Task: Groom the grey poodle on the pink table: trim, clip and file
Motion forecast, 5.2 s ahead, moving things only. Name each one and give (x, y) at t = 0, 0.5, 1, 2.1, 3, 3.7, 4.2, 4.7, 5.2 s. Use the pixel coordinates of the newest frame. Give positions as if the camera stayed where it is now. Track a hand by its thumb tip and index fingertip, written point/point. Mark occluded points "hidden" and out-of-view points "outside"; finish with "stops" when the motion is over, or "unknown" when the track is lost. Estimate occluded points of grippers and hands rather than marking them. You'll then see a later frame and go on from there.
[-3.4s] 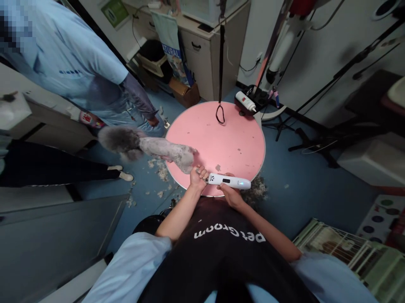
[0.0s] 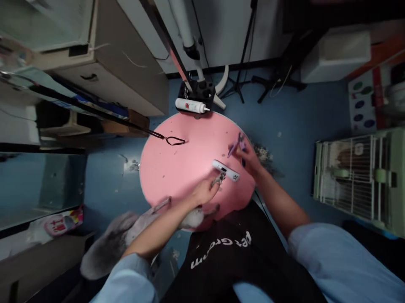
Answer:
purple nail clippers: (239, 147) outside hidden hidden hidden outside outside outside outside
grey poodle: (144, 226) (172, 241) (168, 251) (160, 239) (156, 242) (156, 238) (155, 232) (152, 228) (163, 239)
left hand: (221, 183)/(220, 185) (223, 211)/(222, 212) (231, 228)/(228, 227) (239, 240)/(235, 239) (234, 246)/(232, 248) (240, 243)/(235, 243) (232, 240)/(230, 243) (228, 240)/(226, 242) (229, 239)/(227, 239)
right hand: (236, 146)/(232, 145) (223, 211)/(223, 210) (235, 225)/(231, 221) (236, 236)/(243, 228) (230, 244)/(234, 239) (232, 247)/(235, 242) (235, 250)/(237, 238) (230, 250)/(234, 235) (226, 247)/(230, 235)

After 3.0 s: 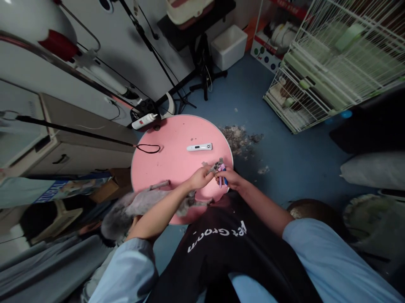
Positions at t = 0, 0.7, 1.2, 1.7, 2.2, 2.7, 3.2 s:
grey poodle: (151, 202) (153, 204) (149, 199) (144, 197) (157, 200) (172, 192) (167, 194)
left hand: (216, 174)/(217, 179) (221, 172)/(219, 175) (214, 174)/(213, 176) stops
right hand: (213, 176)/(216, 173) (225, 184)/(225, 180) (224, 182)/(220, 173) (221, 184)/(217, 173) (216, 184)/(212, 173) stops

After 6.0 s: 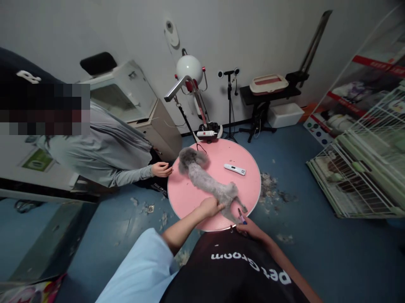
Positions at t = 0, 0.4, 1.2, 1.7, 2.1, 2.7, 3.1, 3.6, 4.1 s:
purple nail clippers: (242, 217) (273, 226) (301, 241) (288, 232) (283, 237) (279, 239) (271, 229) (271, 233) (272, 243)
grey poodle: hidden (213, 182) (221, 187) (219, 185) (215, 181) (215, 184) (215, 180) (214, 182) (219, 184)
right hand: (238, 227)/(238, 224) (263, 230)/(264, 226) (288, 236)/(293, 233) (277, 232)/(283, 226) (284, 238)/(280, 224) (278, 238)/(274, 226) (273, 231)/(270, 226) (270, 234)/(269, 227) (270, 242)/(269, 235)

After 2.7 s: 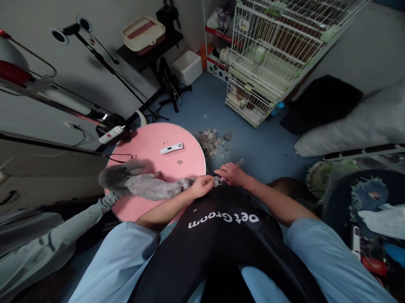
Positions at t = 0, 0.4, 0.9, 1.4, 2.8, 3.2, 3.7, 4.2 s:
purple nail clippers: (222, 178) (215, 176) (216, 179) (219, 185) stops
left hand: (213, 183)/(214, 186) (205, 182)/(206, 184) (211, 191)/(209, 189) (211, 192)/(210, 191) (211, 192)/(209, 192) (211, 192)/(209, 192) (212, 193)/(210, 192) (215, 193)/(211, 190)
right hand: (221, 178)/(216, 173) (216, 177)/(214, 174) (216, 180)/(214, 175) (217, 186)/(216, 182) (222, 189)/(217, 185) stops

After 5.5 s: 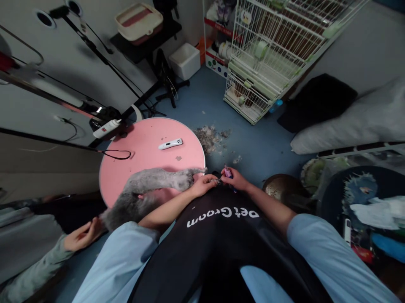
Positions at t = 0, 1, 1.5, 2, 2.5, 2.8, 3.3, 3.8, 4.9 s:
purple nail clippers: (228, 173) (228, 174) (203, 155) (182, 188) (180, 205) (196, 204) (208, 196) (203, 194) (211, 200)
grey poodle: (149, 182) (153, 188) (146, 191) (141, 185) (142, 190) (143, 193) (160, 202) (156, 203) (161, 199)
left hand: (219, 182)/(218, 183) (217, 170)/(215, 174) (181, 188)/(181, 190) (159, 186)/(166, 192) unknown
right hand: (221, 179)/(222, 174) (223, 178)/(223, 172) (196, 160)/(200, 157) (180, 196)/(181, 191) (177, 210)/(178, 207) (190, 199)/(192, 199) (199, 195)/(205, 193) (194, 191)/(199, 191) (203, 199)/(207, 195)

